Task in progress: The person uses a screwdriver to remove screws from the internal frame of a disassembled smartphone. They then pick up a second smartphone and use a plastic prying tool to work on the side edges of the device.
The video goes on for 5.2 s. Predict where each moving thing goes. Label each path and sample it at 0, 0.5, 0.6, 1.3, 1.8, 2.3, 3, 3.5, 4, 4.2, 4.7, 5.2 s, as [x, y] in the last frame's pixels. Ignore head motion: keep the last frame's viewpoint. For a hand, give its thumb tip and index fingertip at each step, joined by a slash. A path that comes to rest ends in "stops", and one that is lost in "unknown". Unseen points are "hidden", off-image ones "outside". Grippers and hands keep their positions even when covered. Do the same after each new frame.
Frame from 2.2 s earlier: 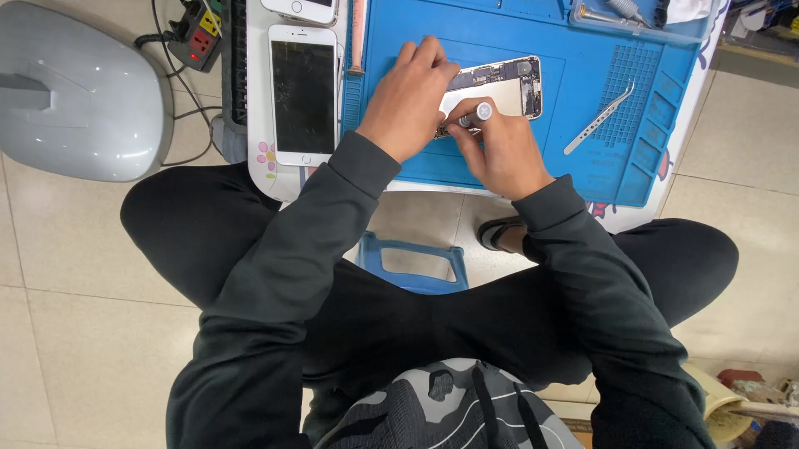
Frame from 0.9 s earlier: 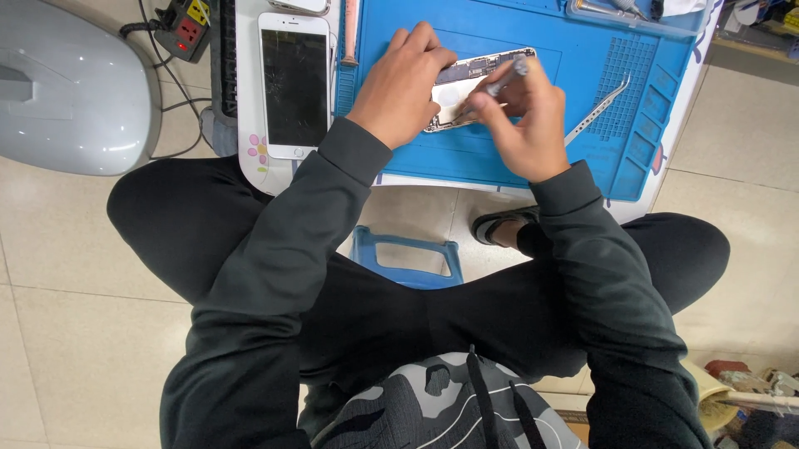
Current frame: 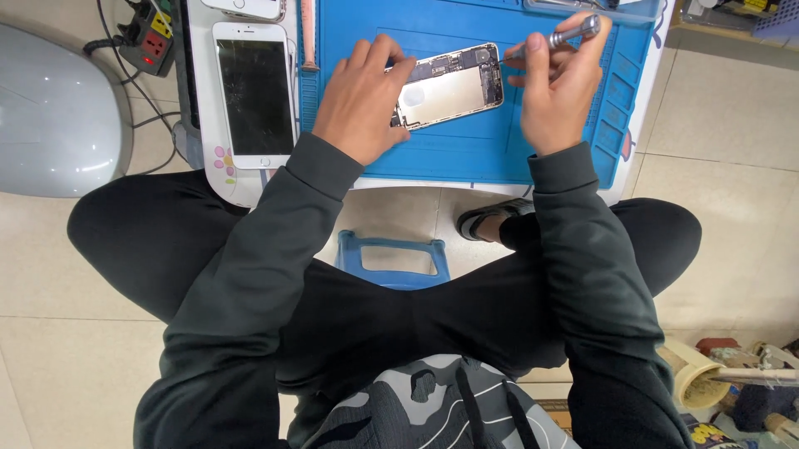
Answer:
silver precision screwdriver: [557, 41] [525, 43] [524, 43] [516, 62] [515, 67] [516, 69] [524, 74] [521, 75] [518, 75] [523, 68] [451, 100] [435, 106]
left hand: [407, 132]/[409, 67] [410, 131]/[410, 66] [408, 131]/[409, 67] [449, 87]/[453, 74] [458, 88]/[460, 80] [459, 91]/[459, 83] [466, 95]/[460, 90] [461, 94]/[459, 91] [461, 94]/[459, 83] [444, 99]/[445, 63] [402, 110]/[399, 62] [407, 106]/[398, 65]
right hand: [535, 36]/[554, 37] [506, 40]/[524, 39] [506, 40]/[524, 39] [519, 53]/[524, 57] [518, 59]/[519, 60] [516, 60]/[521, 62] [525, 67]/[532, 68] [520, 69]/[529, 69] [522, 65]/[529, 70] [528, 57]/[533, 60] [427, 106]/[446, 99] [413, 109]/[431, 102]

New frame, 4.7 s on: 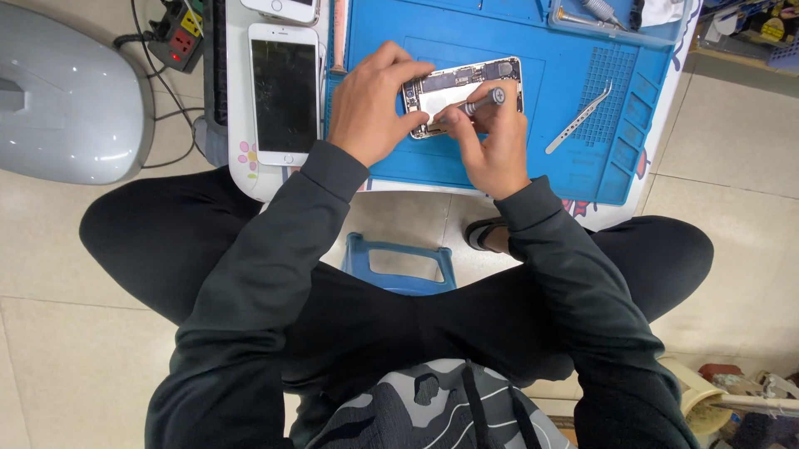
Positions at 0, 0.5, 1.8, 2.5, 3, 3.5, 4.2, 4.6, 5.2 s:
silver precision screwdriver: [478, 106] [460, 111] [438, 125] hidden hidden hidden hidden hidden hidden
left hand: [426, 114]/[427, 67] [430, 110]/[425, 70] [432, 108]/[427, 68] [431, 91]/[427, 68] [428, 108]/[427, 71] stops
right hand: [454, 110]/[473, 104] [438, 113]/[457, 107] [411, 118]/[442, 119] [440, 111]/[438, 113] [435, 95]/[428, 99] [421, 102]/[422, 99] [437, 101]/[426, 88] [430, 99]/[433, 101] [431, 100]/[429, 104]

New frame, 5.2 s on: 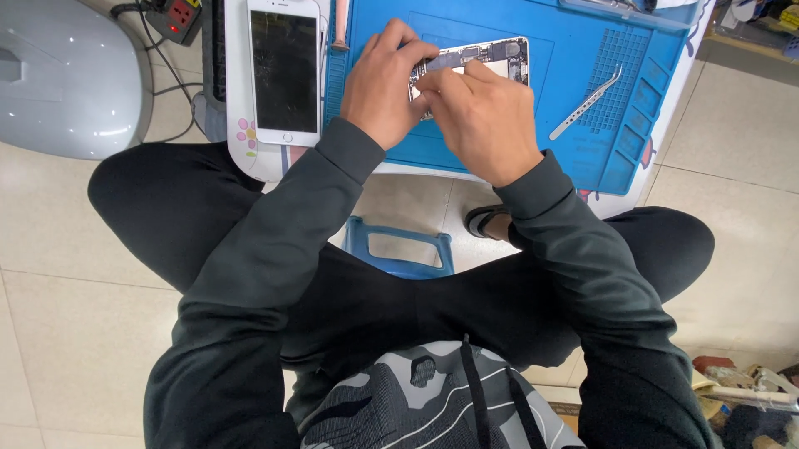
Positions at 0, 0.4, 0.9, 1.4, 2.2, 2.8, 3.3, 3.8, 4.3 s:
silver precision screwdriver: hidden hidden hidden hidden hidden [435, 110] [481, 94] [514, 77] [525, 78]
left hand: [429, 87]/[433, 55] [430, 91]/[431, 55] [408, 110]/[419, 95] [416, 112]/[423, 94] [418, 111]/[408, 96] [419, 113]/[419, 101] [417, 117]/[421, 101] [418, 122]/[422, 107] [419, 124]/[422, 108]
right hand: [434, 83]/[433, 87] [436, 92]/[424, 87] [430, 101]/[442, 106] [427, 95]/[433, 96] [419, 91]/[418, 88] [422, 99]/[428, 91] [468, 91]/[479, 71] [504, 65]/[529, 36] [531, 63]/[530, 70]

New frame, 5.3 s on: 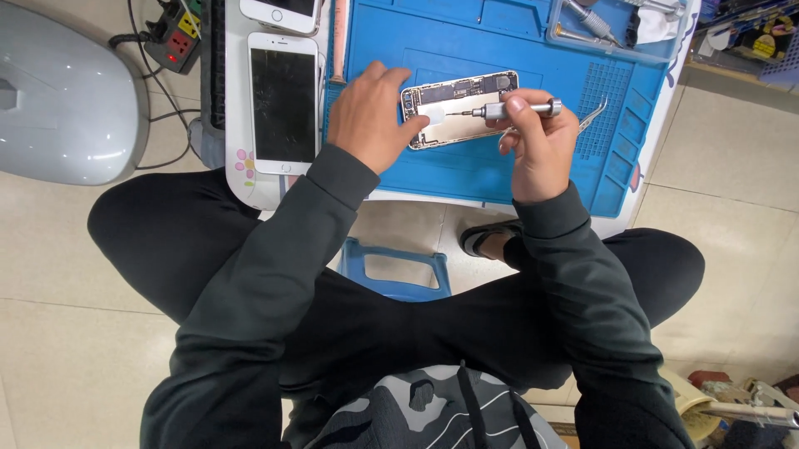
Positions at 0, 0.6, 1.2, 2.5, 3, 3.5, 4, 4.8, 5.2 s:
silver precision screwdriver: [509, 111] [492, 117] [467, 136] [466, 137] [462, 138] [463, 140] [461, 144] [469, 146] [470, 151]
left hand: [427, 119]/[406, 72] [422, 125]/[409, 85] stops
right hand: [512, 101]/[504, 99] [478, 109]/[480, 115] [440, 135]/[442, 130] [439, 135]/[440, 131] [437, 135]/[439, 131] [438, 137]/[438, 132] [437, 141]/[439, 135] [441, 142]/[445, 138] [440, 148]/[446, 145]

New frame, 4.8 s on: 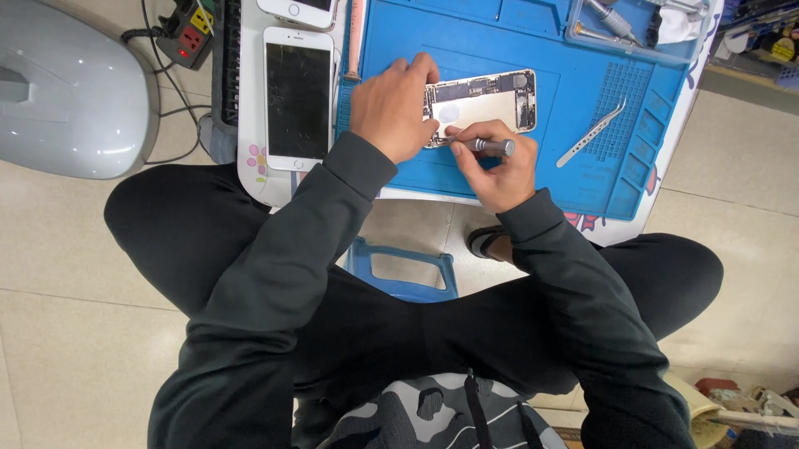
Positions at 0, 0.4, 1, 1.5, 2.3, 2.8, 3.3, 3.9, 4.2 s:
silver precision screwdriver: [484, 146] [486, 151] [486, 152] [522, 110] [548, 113] [550, 112] [549, 112] [497, 127] [486, 131]
left hand: [431, 122]/[430, 83] [434, 122]/[430, 83] [436, 123]/[431, 83] [444, 122]/[444, 88] [490, 124]/[490, 117] [490, 126]/[489, 121] [487, 130]/[487, 116] [439, 121]/[429, 75] [439, 125]/[428, 75]
right hand: [456, 142]/[460, 138] [455, 148]/[461, 145] [458, 148]/[463, 146] [513, 106]/[506, 102] [534, 110]/[528, 106] [533, 109]/[528, 107] [535, 108]/[530, 106] [467, 126]/[468, 128] [456, 131]/[459, 129]

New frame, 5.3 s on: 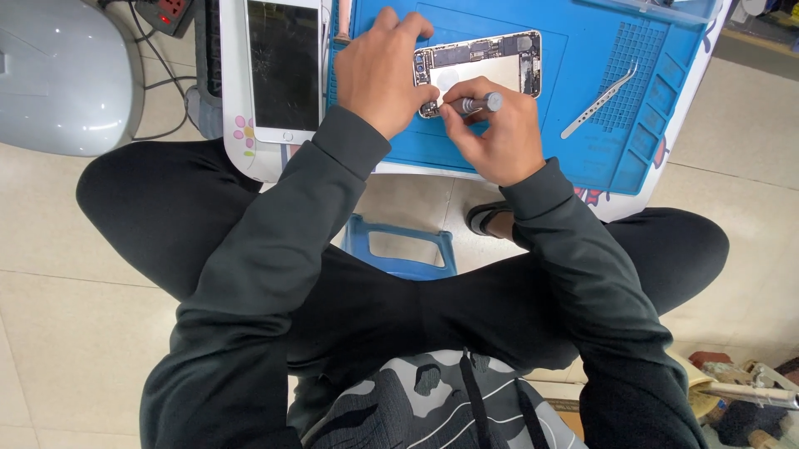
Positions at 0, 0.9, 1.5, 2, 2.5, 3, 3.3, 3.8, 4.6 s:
left hand: [441, 88]/[427, 34] [437, 85]/[425, 33] [434, 86]/[425, 37] [435, 70]/[430, 36] [421, 109]/[418, 88] [423, 113]/[410, 87] [427, 116]/[423, 95] [428, 117]/[399, 83] [427, 116]/[417, 98]
right hand: [445, 106]/[447, 97] [445, 95]/[434, 91] [431, 80]/[432, 82] [444, 85]/[453, 102] [453, 86]/[429, 85] [445, 83]/[430, 89] [441, 82]/[449, 89] [427, 86]/[438, 76] [422, 84]/[440, 80]

